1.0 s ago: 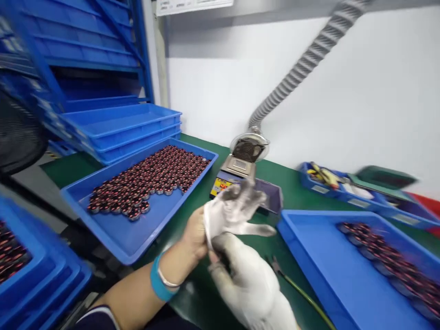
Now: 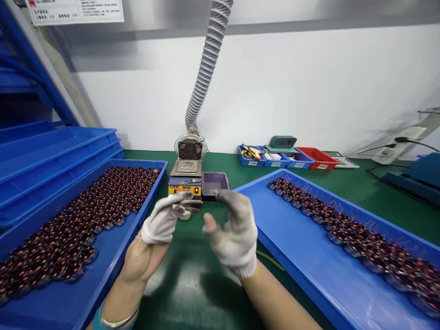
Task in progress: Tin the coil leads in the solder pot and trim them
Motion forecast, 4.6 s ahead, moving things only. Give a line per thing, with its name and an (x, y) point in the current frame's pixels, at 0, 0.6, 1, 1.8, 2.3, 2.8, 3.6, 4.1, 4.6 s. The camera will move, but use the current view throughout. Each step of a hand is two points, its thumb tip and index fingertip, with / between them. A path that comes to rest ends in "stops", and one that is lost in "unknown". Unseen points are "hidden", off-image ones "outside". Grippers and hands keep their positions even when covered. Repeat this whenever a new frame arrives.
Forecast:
left hand: (160, 217)/(173, 198) (169, 202)/(172, 201) unknown
right hand: (201, 219)/(209, 195) (165, 271)/(167, 263) (169, 271)/(165, 255) (152, 317)/(149, 295) (181, 242)/(183, 233) (173, 274)/(159, 271) (175, 269)/(175, 257) unknown

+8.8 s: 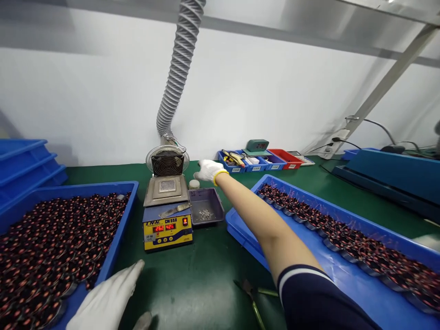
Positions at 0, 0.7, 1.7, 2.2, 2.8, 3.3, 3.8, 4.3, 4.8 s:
flat metal scraper: (173, 211) (176, 213) (184, 184) (179, 182) (174, 180) stops
right hand: (194, 177)/(198, 168) (185, 218)/(181, 207) (187, 181)/(186, 180) (185, 181)/(182, 179) (181, 180)/(178, 178) (179, 180)/(176, 177) (179, 180)/(175, 178) (178, 186)/(174, 182) (183, 181)/(179, 178)

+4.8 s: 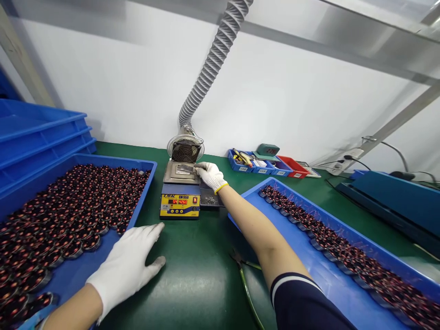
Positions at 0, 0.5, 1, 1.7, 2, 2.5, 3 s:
flat metal scraper: (188, 167) (196, 172) (196, 172) (196, 172) (190, 169) stops

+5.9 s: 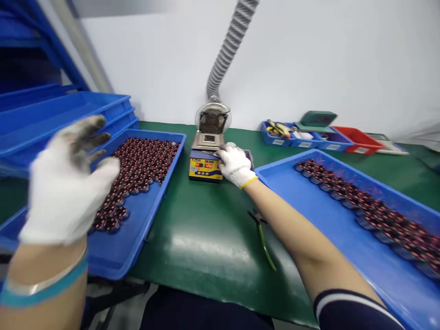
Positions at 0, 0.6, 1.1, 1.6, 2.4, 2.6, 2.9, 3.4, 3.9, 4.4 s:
copper-wound coil with wire leads: hidden hidden hidden (130, 197) (142, 193) (197, 197) (211, 192) (203, 200) stops
left hand: (118, 155)/(107, 132) (146, 189)/(144, 183) (144, 200)/(144, 195) (135, 212)/(136, 186) (158, 195)/(143, 176) (211, 200)/(193, 172) (210, 193)/(205, 177) (201, 185)/(210, 182) (200, 193)/(190, 200) (182, 179)/(180, 181)
right hand: (219, 163)/(216, 155) (194, 229)/(189, 217) (197, 219)/(192, 206) (198, 222)/(193, 210) (193, 223)/(190, 203) (196, 210)/(199, 189) (206, 200)/(207, 185) (201, 209)/(206, 194) (202, 210)/(208, 195) (204, 211)/(209, 195)

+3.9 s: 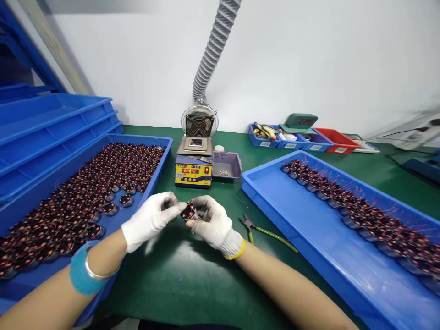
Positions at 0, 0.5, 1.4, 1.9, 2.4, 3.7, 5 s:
copper-wound coil with wire leads: (189, 213) (189, 212) (187, 215) (191, 212) (189, 214) (184, 216) (202, 124)
left hand: (183, 204)/(172, 212) (159, 190)/(159, 191) (180, 205)/(174, 213) (154, 190)/(156, 191) (182, 203)/(177, 203) (184, 201)/(181, 208) (189, 215)/(188, 199)
right hand: (185, 224)/(192, 204) (187, 225)/(194, 204) (185, 227)/(191, 207) (186, 223)/(192, 200) (184, 224)/(187, 200) (184, 228)/(180, 205) (198, 121)/(204, 130)

